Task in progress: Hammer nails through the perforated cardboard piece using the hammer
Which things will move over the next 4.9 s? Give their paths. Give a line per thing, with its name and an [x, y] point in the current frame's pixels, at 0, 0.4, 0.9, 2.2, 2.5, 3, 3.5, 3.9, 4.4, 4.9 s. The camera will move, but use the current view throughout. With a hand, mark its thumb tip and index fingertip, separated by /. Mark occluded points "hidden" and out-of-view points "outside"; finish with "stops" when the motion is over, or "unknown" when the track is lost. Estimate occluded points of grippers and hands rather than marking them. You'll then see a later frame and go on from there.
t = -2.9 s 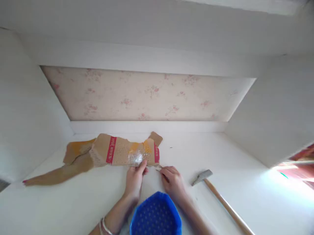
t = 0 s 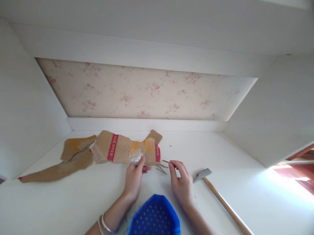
perforated cardboard piece with red stripes: [128, 150] [127, 151] [145, 153] [142, 151] [144, 151] [127, 151] [122, 153] [113, 164] [130, 219] [134, 225]
left hand: [145, 157]/[148, 163] [138, 155]/[144, 164] [151, 162]/[157, 165] [156, 164]/[159, 175] [157, 164]/[157, 177] [146, 157]/[147, 164] [139, 156]/[138, 160] [135, 175]/[134, 192] unknown
right hand: [172, 166]/[169, 164] [162, 173]/[156, 174] [160, 174]/[158, 170] [160, 174]/[161, 164] [162, 175]/[158, 172] [168, 168]/[165, 168] [166, 174]/[161, 174] [173, 171]/[165, 167] [191, 189]/[179, 180] [180, 181]/[169, 177]

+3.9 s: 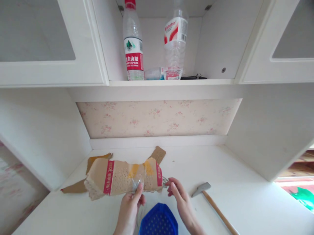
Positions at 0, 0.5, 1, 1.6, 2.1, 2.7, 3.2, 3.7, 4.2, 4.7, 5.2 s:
perforated cardboard piece with red stripes: [126, 178] [141, 222] [144, 229] [137, 224] [137, 223] [138, 222] [138, 221] [139, 219] [142, 213] stops
thin metal nail: hidden hidden hidden hidden hidden [171, 182] [180, 189] [169, 215] [170, 211] [162, 210] [161, 210]
right hand: [172, 182]/[167, 180] [182, 195]/[175, 189] [177, 190]/[169, 187] [171, 196]/[164, 194] [173, 181]/[171, 180] [175, 181]/[173, 184] [187, 189]/[182, 189] [176, 213]/[173, 218] [172, 209]/[170, 210] [168, 212]/[163, 211] [167, 211]/[163, 212]

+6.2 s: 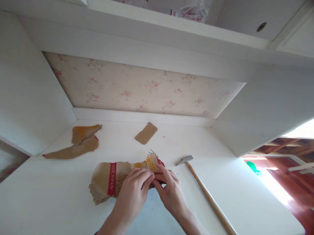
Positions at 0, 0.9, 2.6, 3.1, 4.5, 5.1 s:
hammer with wooden handle: [201, 184] [199, 181] [173, 197] [176, 199] [174, 198] [174, 196]
left hand: [152, 176]/[155, 177] [152, 175]/[153, 178] [152, 179]/[158, 182] [152, 177]/[157, 180] [152, 178]/[156, 183] [152, 179]/[155, 184]
right hand: [154, 179]/[155, 166] [194, 182]/[196, 176] [173, 204]/[167, 207] stops

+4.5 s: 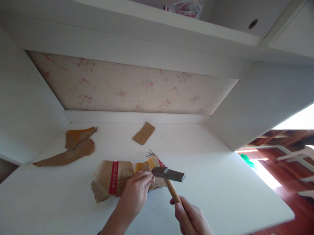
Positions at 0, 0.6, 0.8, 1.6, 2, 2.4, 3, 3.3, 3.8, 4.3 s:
hammer with wooden handle: [176, 196] [176, 195] [175, 194] [175, 190] [176, 191] [177, 188] [173, 184] [173, 185] [173, 188] [173, 190]
left hand: [152, 178]/[157, 183] [152, 180]/[156, 184] [153, 180]/[154, 184] [156, 179]/[157, 186] [155, 181]/[156, 188] [157, 184]/[157, 179] [158, 188]/[152, 162] stops

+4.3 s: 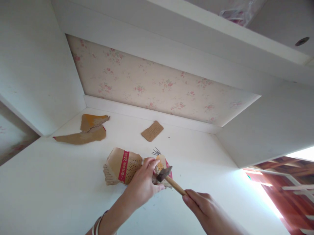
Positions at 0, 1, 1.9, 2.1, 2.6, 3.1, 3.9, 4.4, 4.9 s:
hammer with wooden handle: [182, 191] [195, 182] [199, 179] [202, 188] stops
thin metal nail: hidden hidden hidden hidden [157, 151] [167, 149] [171, 171] [165, 172] [161, 164]
left hand: [162, 188]/[161, 162] [161, 186]/[160, 163] [158, 186]/[158, 164] [159, 186]/[158, 163] [159, 186]/[159, 164] [156, 183]/[160, 165] [159, 181]/[158, 163] stops
right hand: [185, 194]/[191, 212] [195, 187]/[193, 180] [193, 178]/[190, 171] [178, 164]/[174, 160] [158, 156]/[155, 155] [170, 153]/[165, 151] [175, 174]/[170, 172] [169, 174]/[165, 173] [166, 165]/[161, 167]

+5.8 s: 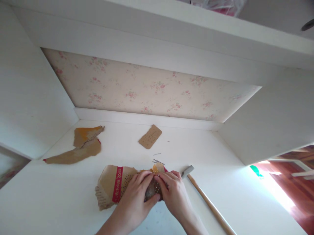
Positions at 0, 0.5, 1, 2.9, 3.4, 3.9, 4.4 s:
hammer with wooden handle: [204, 196] [204, 196] [204, 196] hidden hidden hidden [175, 200]
left hand: [154, 195]/[157, 177] [159, 176]/[164, 173] [159, 177]/[163, 177] [159, 176]/[158, 187] [158, 176]/[159, 186] [158, 177]/[159, 187] [157, 180]/[158, 183]
right hand: [159, 176]/[153, 184] [159, 177]/[155, 184] [166, 180]/[165, 174] unknown

